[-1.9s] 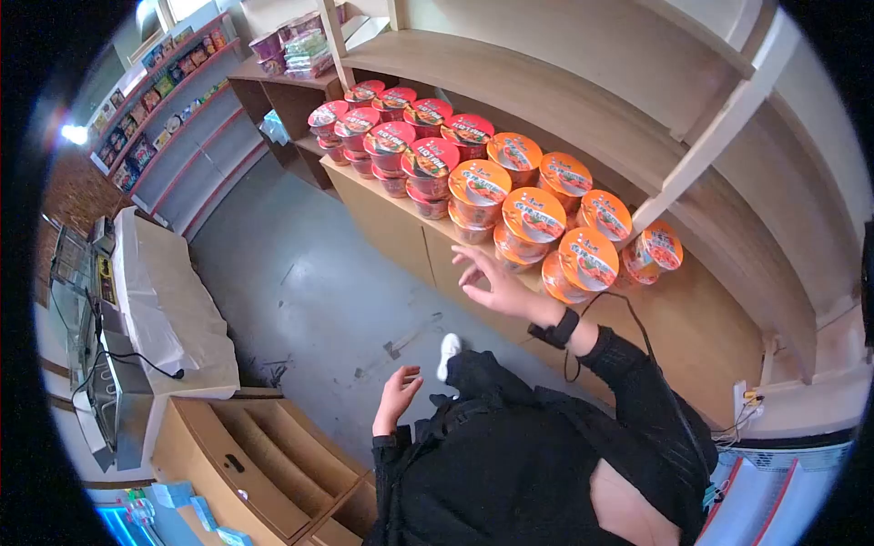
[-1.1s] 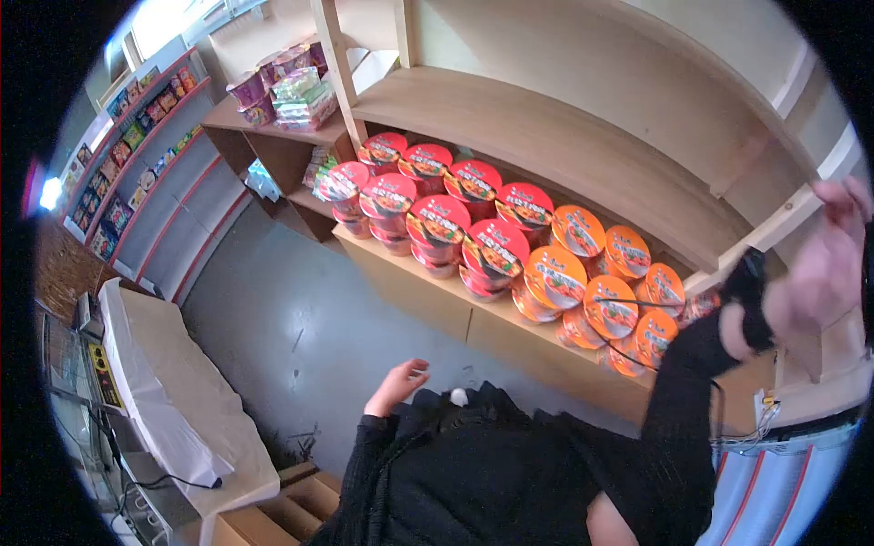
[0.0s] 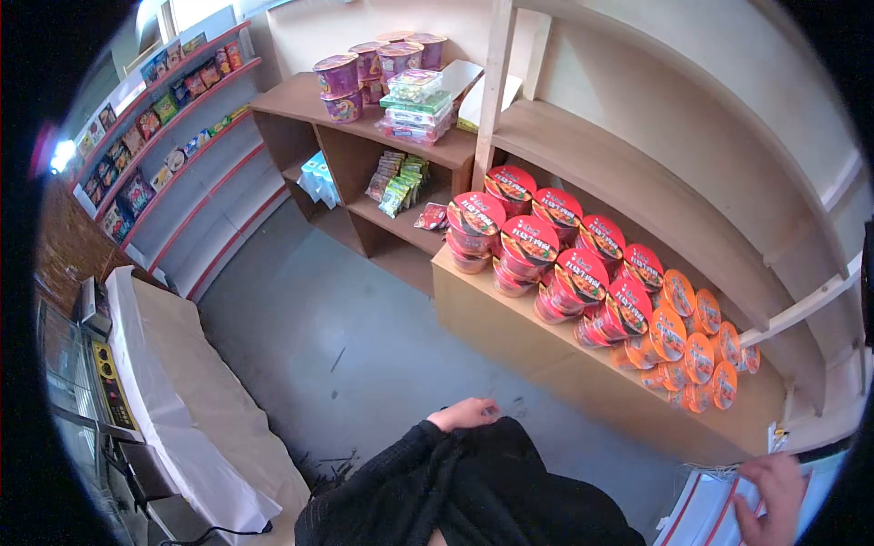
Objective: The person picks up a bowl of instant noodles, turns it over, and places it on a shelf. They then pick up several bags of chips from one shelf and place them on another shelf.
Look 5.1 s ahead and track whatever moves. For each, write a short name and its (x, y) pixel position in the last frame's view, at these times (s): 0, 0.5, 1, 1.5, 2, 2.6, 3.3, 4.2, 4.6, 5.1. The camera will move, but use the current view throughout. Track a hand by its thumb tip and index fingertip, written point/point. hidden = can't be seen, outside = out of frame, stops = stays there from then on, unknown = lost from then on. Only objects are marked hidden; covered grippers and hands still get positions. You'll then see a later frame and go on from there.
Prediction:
stack of orange instant noodle bowls: (393, 38) (393, 38) (393, 38) (393, 38) (393, 38) (393, 38) (393, 38) (376, 42) (334, 54) (286, 77)
left hand: (494, 420)/(497, 411) (483, 382)/(486, 372) (462, 305)/(465, 298) (365, 241)/(370, 235) (314, 205)/(319, 198) (315, 108)/(308, 94) (374, 74)/(382, 66) (372, 68)/(370, 61) (328, 71)/(331, 61) (276, 97)/(280, 88)
right hand: (743, 499)/(748, 472) (578, 404)/(574, 392) (481, 297)/(473, 292) (390, 239)/(386, 235) (326, 201)/(323, 199) (354, 132)/(353, 130) (365, 98)/(367, 96) (327, 97)/(330, 95) (342, 81)/(347, 79) (329, 89)/(332, 89)

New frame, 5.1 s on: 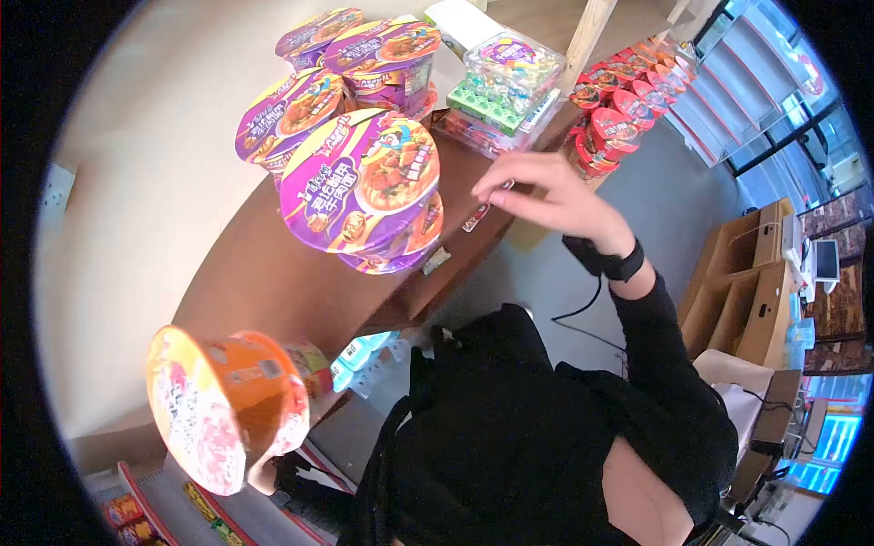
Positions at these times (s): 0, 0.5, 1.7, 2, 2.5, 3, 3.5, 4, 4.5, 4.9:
stack of orange instant noodle bowls: (238, 399) (526, 341) (764, 180) (769, 165) (778, 153) (759, 117) (738, 74) (723, 57) (718, 53) (705, 55)
left hand: (259, 436)/(227, 425) (461, 376)/(422, 347) (729, 200)/(734, 173) (740, 182)/(736, 165) (759, 164)/(755, 148) (744, 133)/(738, 121) (728, 90)/(721, 79) (716, 77)/(707, 67) (712, 73)/(703, 61) (699, 76)/(690, 65)
right hand: (497, 199)/(485, 195) (615, 354)/(608, 287) (739, 222)/(745, 205) (748, 197)/(750, 189) (764, 178)/(765, 170) (751, 143)/(749, 135) (735, 96)/(732, 89) (723, 77)/(715, 61) (718, 73)/(705, 58) (704, 72)/(694, 59)

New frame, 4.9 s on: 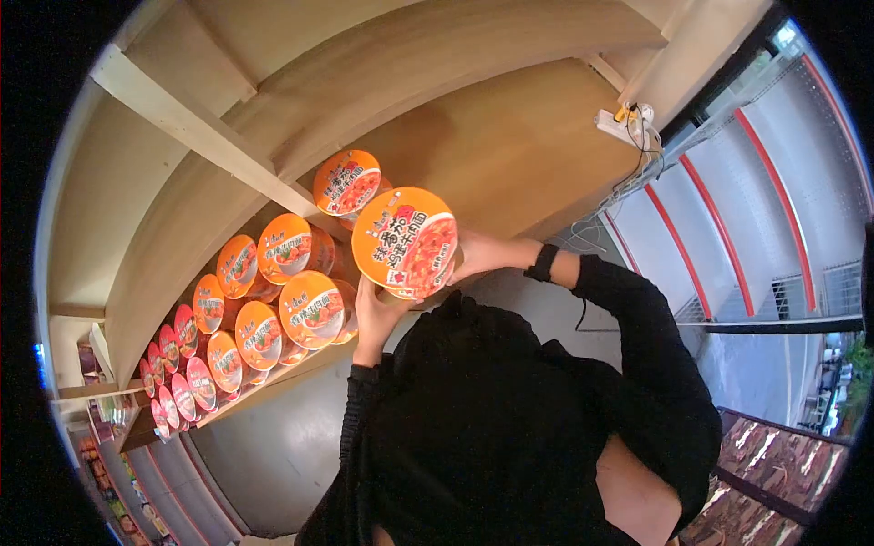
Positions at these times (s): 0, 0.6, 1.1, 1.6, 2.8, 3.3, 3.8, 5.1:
stack of orange instant noodle bowls: (407, 246) (397, 252) (392, 264) (377, 250) stops
left hand: (418, 297)/(385, 267) (417, 297)/(387, 278) (427, 305)/(384, 283) (404, 289)/(372, 280) (334, 460)/(328, 454) (312, 485)/(308, 481) (256, 476)/(253, 471) (224, 488)/(223, 482)
right hand: (443, 284)/(419, 236) (440, 283)/(411, 232) (431, 294)/(405, 249) (408, 280)/(399, 235) (363, 433)/(358, 425) (318, 492)/(315, 487) (237, 489)/(237, 486) (180, 508)/(180, 504)

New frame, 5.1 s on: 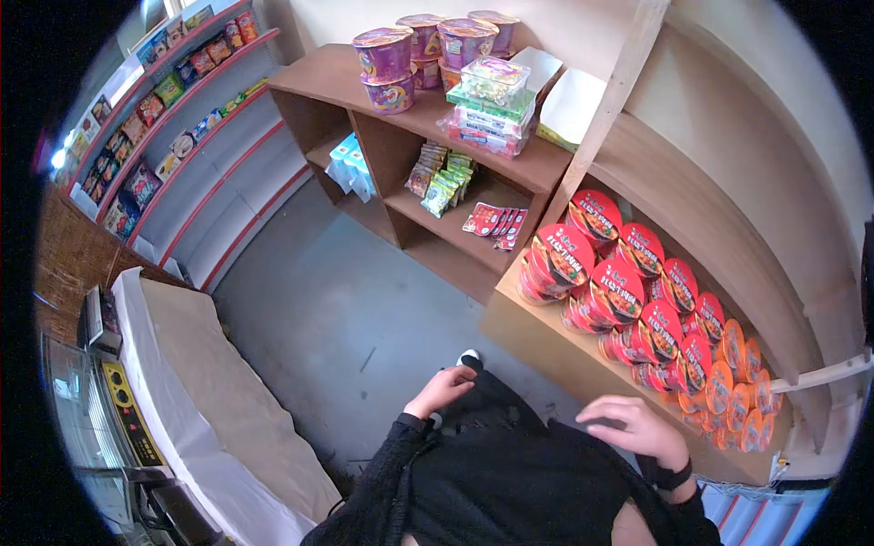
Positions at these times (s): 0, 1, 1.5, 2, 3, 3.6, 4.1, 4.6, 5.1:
stack of purple instant noodle bowls: (386, 68) (386, 68) (385, 60) (385, 57) (532, 293) (646, 498) (726, 490) (745, 482) (760, 518)
left hand: (471, 384)/(473, 375) (411, 157)/(414, 151) (382, 98)/(361, 80) (380, 93)/(368, 73) (471, 300)/(520, 268) (574, 469)/(626, 461) (678, 481)/(703, 471) (698, 477)/(721, 463) (719, 517)/(740, 501)
right hand: (593, 427)/(585, 416) (504, 148)/(497, 131) (414, 125)/(414, 117) (400, 155)/(400, 148) (486, 342)/(555, 340) (568, 493)/(607, 510) (653, 502)/(676, 512) (688, 496)/(703, 497) (713, 528)/(722, 526)

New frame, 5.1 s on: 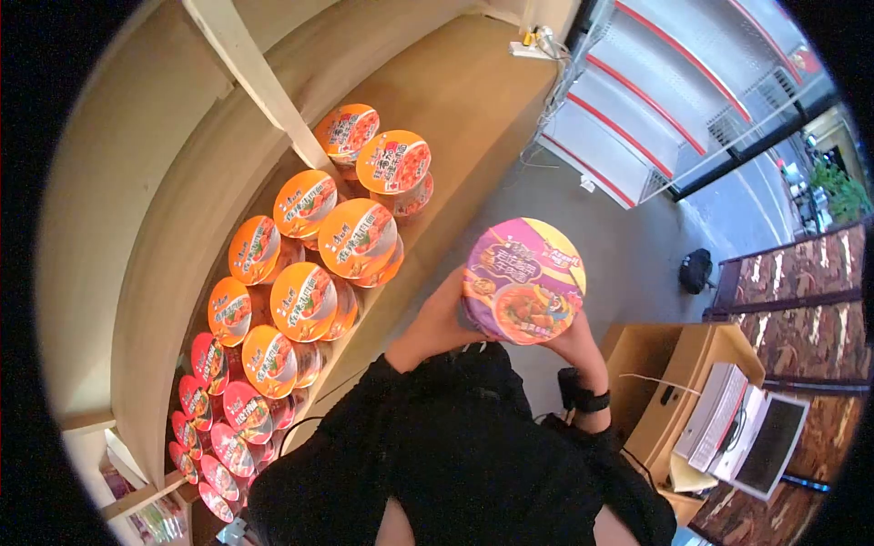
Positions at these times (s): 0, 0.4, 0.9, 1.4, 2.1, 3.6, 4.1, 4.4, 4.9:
stack of purple instant noodle bowls: (523, 283) (504, 180) (474, 117) (442, 99) (401, 98) (391, 97) stops
left hand: (495, 336)/(486, 268) (493, 241)/(466, 190) (484, 170)/(449, 144) (464, 132)/(428, 123) (451, 166)/(411, 172) (478, 421)/(466, 422) (395, 525)/(385, 522) outside outside
right hand: (524, 332)/(540, 289) (517, 237)/(516, 202) (498, 160)/(490, 136) (472, 131)/(454, 121) (428, 125)/(406, 108) (479, 378)/(468, 381) (391, 486)/(386, 484) (377, 545)/(373, 545) outside

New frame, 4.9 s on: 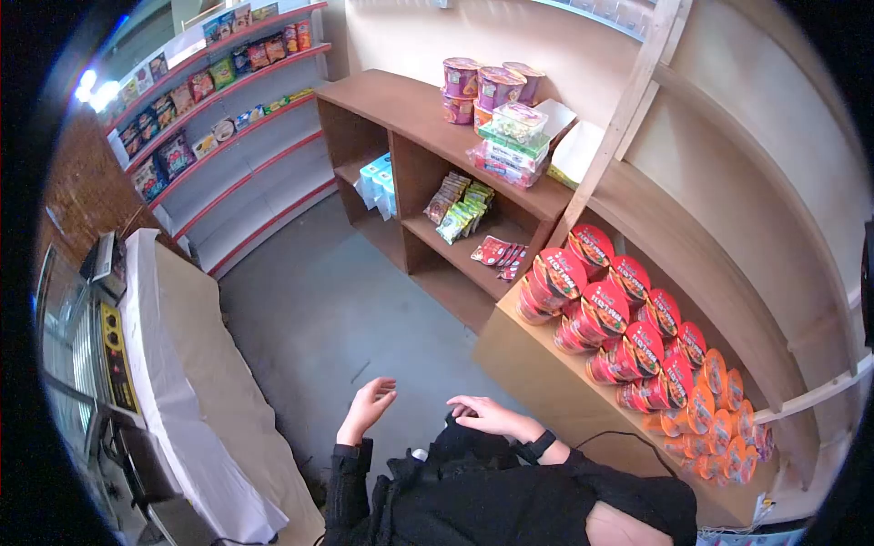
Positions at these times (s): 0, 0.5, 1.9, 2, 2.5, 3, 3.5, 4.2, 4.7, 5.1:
stack of purple instant noodle bowls: (460, 90) (460, 90) (410, 85) (402, 105) (443, 203) (522, 327) (564, 497) outside outside outside
left hand: (395, 394)/(393, 382) (429, 246)/(428, 235) (398, 114)/(399, 99) (383, 135)/(385, 130) (417, 205)/(435, 195) (489, 316)/(522, 302) (537, 465)/(584, 454) (651, 536)/(672, 530) outside/(692, 540) outside
right hand: (457, 419)/(449, 405) (468, 306)/(464, 291) (421, 256)/(433, 249) (418, 241)/(430, 233) (417, 236)/(469, 235) (485, 331)/(537, 360) (522, 486)/(557, 510) outside outside outside

